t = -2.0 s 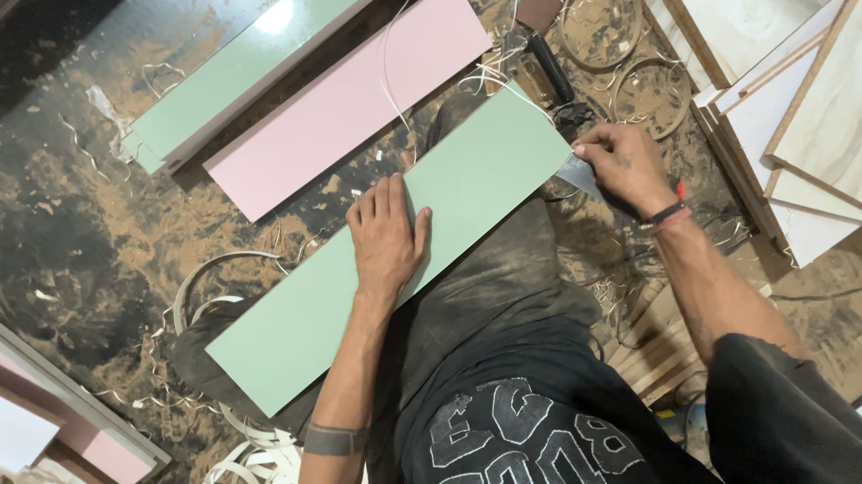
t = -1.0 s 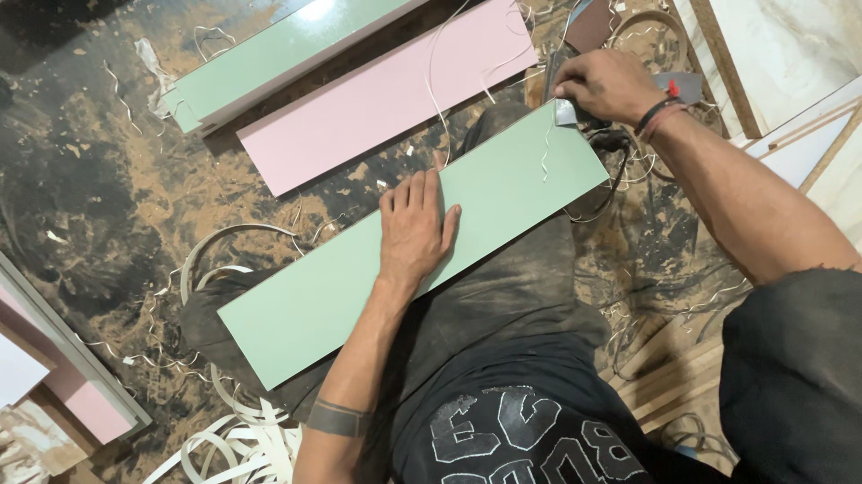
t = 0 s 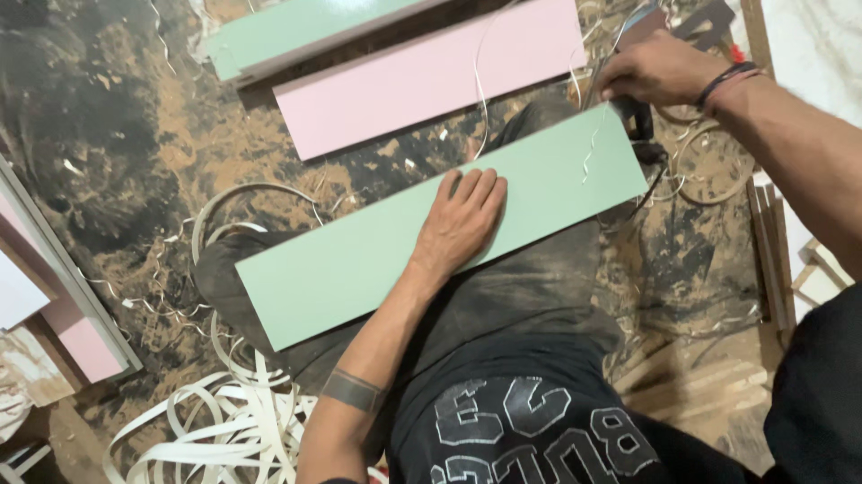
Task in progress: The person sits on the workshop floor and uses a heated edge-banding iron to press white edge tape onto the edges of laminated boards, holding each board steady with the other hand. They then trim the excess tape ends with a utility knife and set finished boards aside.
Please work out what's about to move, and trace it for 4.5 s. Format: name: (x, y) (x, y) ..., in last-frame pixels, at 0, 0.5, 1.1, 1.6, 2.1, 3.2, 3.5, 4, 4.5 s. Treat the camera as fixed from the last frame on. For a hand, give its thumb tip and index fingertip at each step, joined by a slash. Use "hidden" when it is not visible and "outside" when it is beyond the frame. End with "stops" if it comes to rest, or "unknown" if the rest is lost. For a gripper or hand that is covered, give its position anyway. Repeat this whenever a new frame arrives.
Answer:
wide mint-green laminated board: (442, 226) (438, 227) (440, 228) (443, 234) (475, 208) (476, 197) (461, 203) (470, 207) (481, 204)
flat slotted metal blade: (673, 56) (678, 42) (665, 42) (542, 77) (321, 168) (291, 154) (489, 126) (292, 186) (230, 191)
left hand: (493, 204)/(496, 181) (494, 206)/(498, 186) (495, 208)/(501, 187) (498, 215)/(504, 195) (530, 215)/(532, 189) (548, 213)/(547, 169) (514, 276)/(508, 215) (475, 255)/(481, 222) (468, 248)/(487, 214)
right hand: (600, 93)/(594, 95) (620, 95)/(607, 93) (608, 95)/(597, 95) (503, 143)/(503, 148) (305, 227)/(297, 233) (270, 176)/(255, 187) (471, 108)/(458, 104) (263, 235)/(257, 235) (264, 254)/(268, 257)

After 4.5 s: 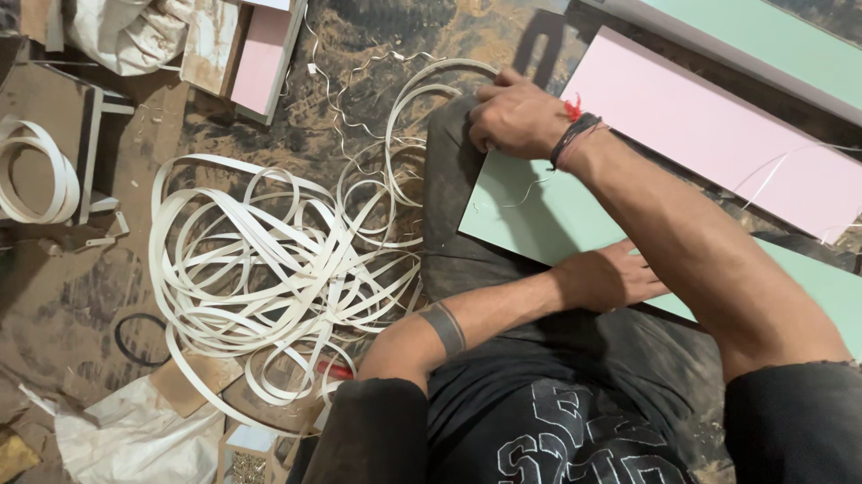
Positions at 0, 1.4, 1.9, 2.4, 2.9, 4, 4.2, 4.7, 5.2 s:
wide mint-green laminated board: (680, 269) (663, 253) (670, 254) (669, 255) (667, 255) (670, 255) (672, 254) (680, 256) (604, 254)
flat slotted metal blade: (531, 74) (654, 172) (593, 137) (576, 114) (569, 144) (556, 143) (563, 145) outside (758, 445)
left hand: (626, 289)/(677, 281) (638, 293)/(680, 280) (625, 291)/(654, 286) (631, 291)/(664, 285) (623, 293)/(642, 286) (620, 291)/(637, 286) (635, 289)/(661, 281) (655, 278)/(715, 262) (641, 223)/(628, 209)
right hand: (492, 144)/(491, 149) (580, 156)/(570, 158) (522, 132)/(517, 134) (504, 132)/(500, 132) (502, 135)/(498, 134) (492, 136)/(489, 133) (523, 118)/(518, 115) outside (810, 411)/(809, 401)

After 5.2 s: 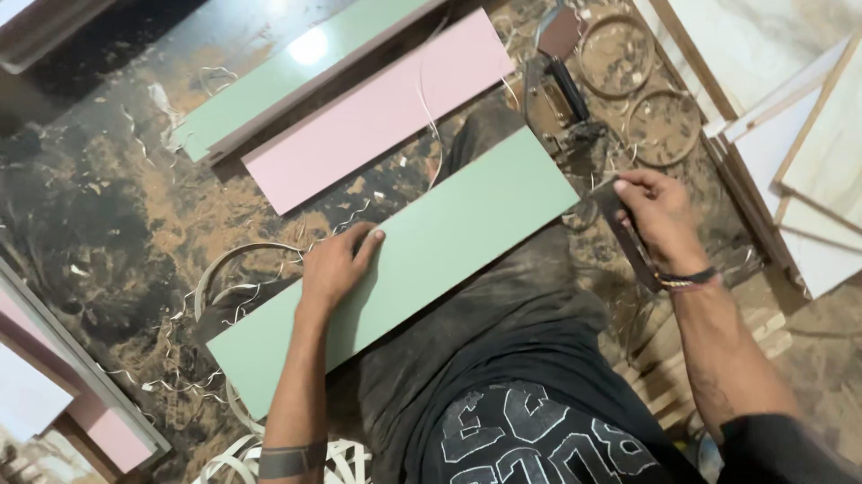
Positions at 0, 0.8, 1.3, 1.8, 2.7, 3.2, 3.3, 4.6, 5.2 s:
wide mint-green laminated board: (396, 269) (397, 264) (395, 264) (417, 250) (393, 163) (353, 115) (347, 115) (353, 121) (353, 121)
flat slotted metal blade: (629, 235) (617, 213) (582, 148) (583, 133) (584, 104) (525, 76) (519, 75) (585, 171) (557, 230)
long narrow mint-green board: (330, 36) (330, 36) (330, 36) (330, 36) (330, 36) (330, 36) (330, 36) (400, 196) (399, 247)
left hand: (379, 234)/(374, 228) (379, 229)/(372, 229) (373, 230)/(365, 230) (253, 368)/(237, 360) (156, 309)/(189, 289) (278, 184)/(262, 173) (304, 188)/(280, 169) (300, 357)/(260, 307) (463, 224)/(426, 177)
right hand: (616, 181)/(612, 173) (573, 176)/(567, 173) (547, 112)/(542, 111) unknown

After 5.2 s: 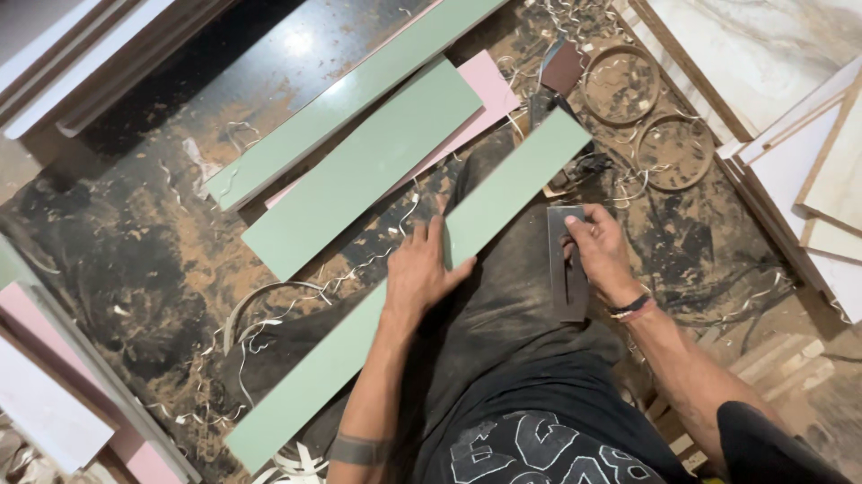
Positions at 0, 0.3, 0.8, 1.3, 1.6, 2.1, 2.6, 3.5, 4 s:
flat slotted metal blade: (567, 262) (546, 266) (540, 252) (558, 236) (574, 213) (606, 196) (628, 228) (625, 232) (622, 213)
long narrow mint-green board: (408, 288) (418, 282) (422, 273) (423, 273) (422, 274) (418, 275) (405, 288) (403, 291) (396, 294)
left hand: (472, 261)/(434, 216) (492, 256)/(449, 211) (489, 254)/(454, 206) (489, 257)/(454, 210) (488, 255)/(453, 206) (488, 256)/(453, 208) (469, 283)/(437, 234) (483, 272)/(454, 220) (483, 272)/(455, 218)
right hand: (568, 219)/(566, 218) (544, 222)/(543, 221) (544, 201)/(542, 204) (562, 190)/(559, 192) (580, 165)/(577, 171) (596, 153)/(595, 156) (610, 190)/(601, 188) (597, 192)/(584, 187) (584, 183)/(580, 176)

